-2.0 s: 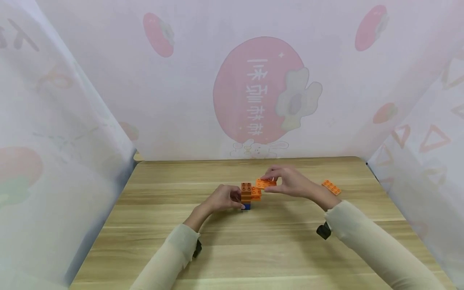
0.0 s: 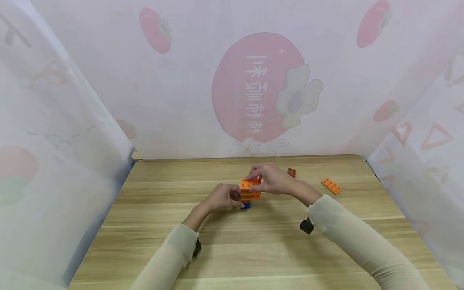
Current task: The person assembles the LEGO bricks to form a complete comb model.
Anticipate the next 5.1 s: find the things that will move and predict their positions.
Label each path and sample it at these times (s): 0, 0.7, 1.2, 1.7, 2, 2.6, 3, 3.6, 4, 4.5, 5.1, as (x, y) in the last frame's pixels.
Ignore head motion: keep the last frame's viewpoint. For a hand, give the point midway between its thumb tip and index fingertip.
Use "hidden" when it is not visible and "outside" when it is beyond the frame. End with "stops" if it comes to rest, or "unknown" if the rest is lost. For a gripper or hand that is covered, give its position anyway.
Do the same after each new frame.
right hand: (238, 184) (238, 184) (236, 185) (236, 184) (236, 184) (236, 185) (237, 184) (236, 184) (241, 179) (255, 170) (272, 168)

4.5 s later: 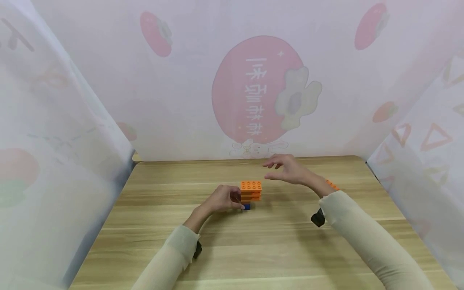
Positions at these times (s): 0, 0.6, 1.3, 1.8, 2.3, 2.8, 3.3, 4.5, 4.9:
small brown LEGO brick: (291, 173) (291, 173) (292, 173) (292, 174) (291, 176) (290, 177) (289, 177) (267, 172) (258, 175)
right hand: (255, 172) (271, 170) (281, 173) (281, 175) (281, 176) (281, 177) (279, 176) (259, 173) (250, 176)

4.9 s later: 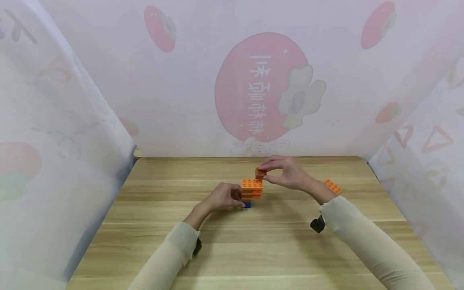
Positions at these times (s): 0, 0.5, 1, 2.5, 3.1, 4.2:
small brown LEGO brick: (260, 173) (251, 177) (247, 180) stops
right hand: (252, 174) (243, 179) (239, 181) (238, 182) (238, 182) (262, 173)

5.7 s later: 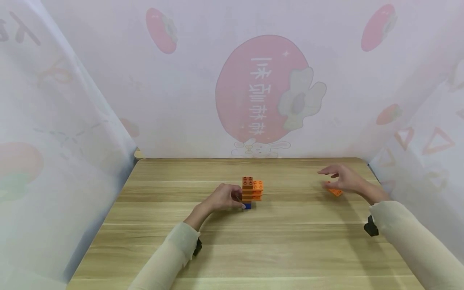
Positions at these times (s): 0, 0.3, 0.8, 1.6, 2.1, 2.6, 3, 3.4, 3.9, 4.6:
flat orange LEGO plate: (334, 189) (333, 189) (332, 187) (325, 191) (320, 191) (313, 189) (305, 187) (297, 182) (284, 178) (263, 176)
right hand: (310, 178) (315, 182) (317, 186) (312, 190) (307, 190) (300, 188) (294, 186) (285, 182) (273, 178) (253, 178)

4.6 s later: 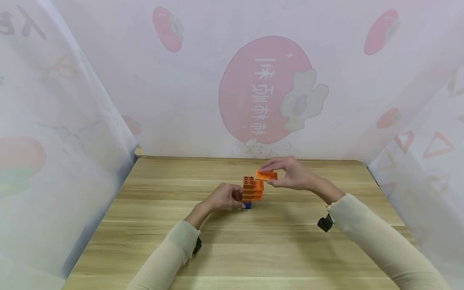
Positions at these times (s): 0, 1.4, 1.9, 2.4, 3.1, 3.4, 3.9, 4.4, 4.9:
flat orange LEGO plate: (266, 175) (254, 178) stops
left hand: (236, 202) (236, 202) (236, 202) (236, 202) (236, 202) (236, 202) (238, 196) (239, 186) (239, 184)
right hand: (255, 177) (243, 181) (243, 181) (243, 182) (243, 182) (243, 182) (248, 181) (252, 183) (251, 183)

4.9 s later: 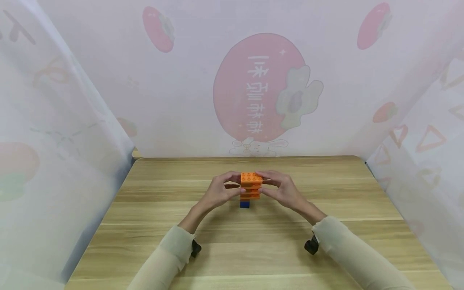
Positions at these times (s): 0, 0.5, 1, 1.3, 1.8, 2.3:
LEGO comb assembly with blue base: (248, 194) (248, 191) (248, 187) (248, 185) (247, 185) (246, 190)
flat orange LEGO plate: (251, 188) (251, 181) (251, 172) (250, 169) (249, 169) (248, 174)
small brown LEGO brick: (246, 184) (246, 178) (246, 169) (246, 165) (245, 165) (244, 171)
flat orange LEGO plate: (252, 177) (251, 171) (251, 162) (250, 160) (249, 161) (248, 168)
left hand: (236, 183) (236, 178) (236, 170) (236, 169) (235, 170) (235, 176)
right hand: (249, 181) (248, 175) (248, 166) (248, 163) (247, 164) (246, 170)

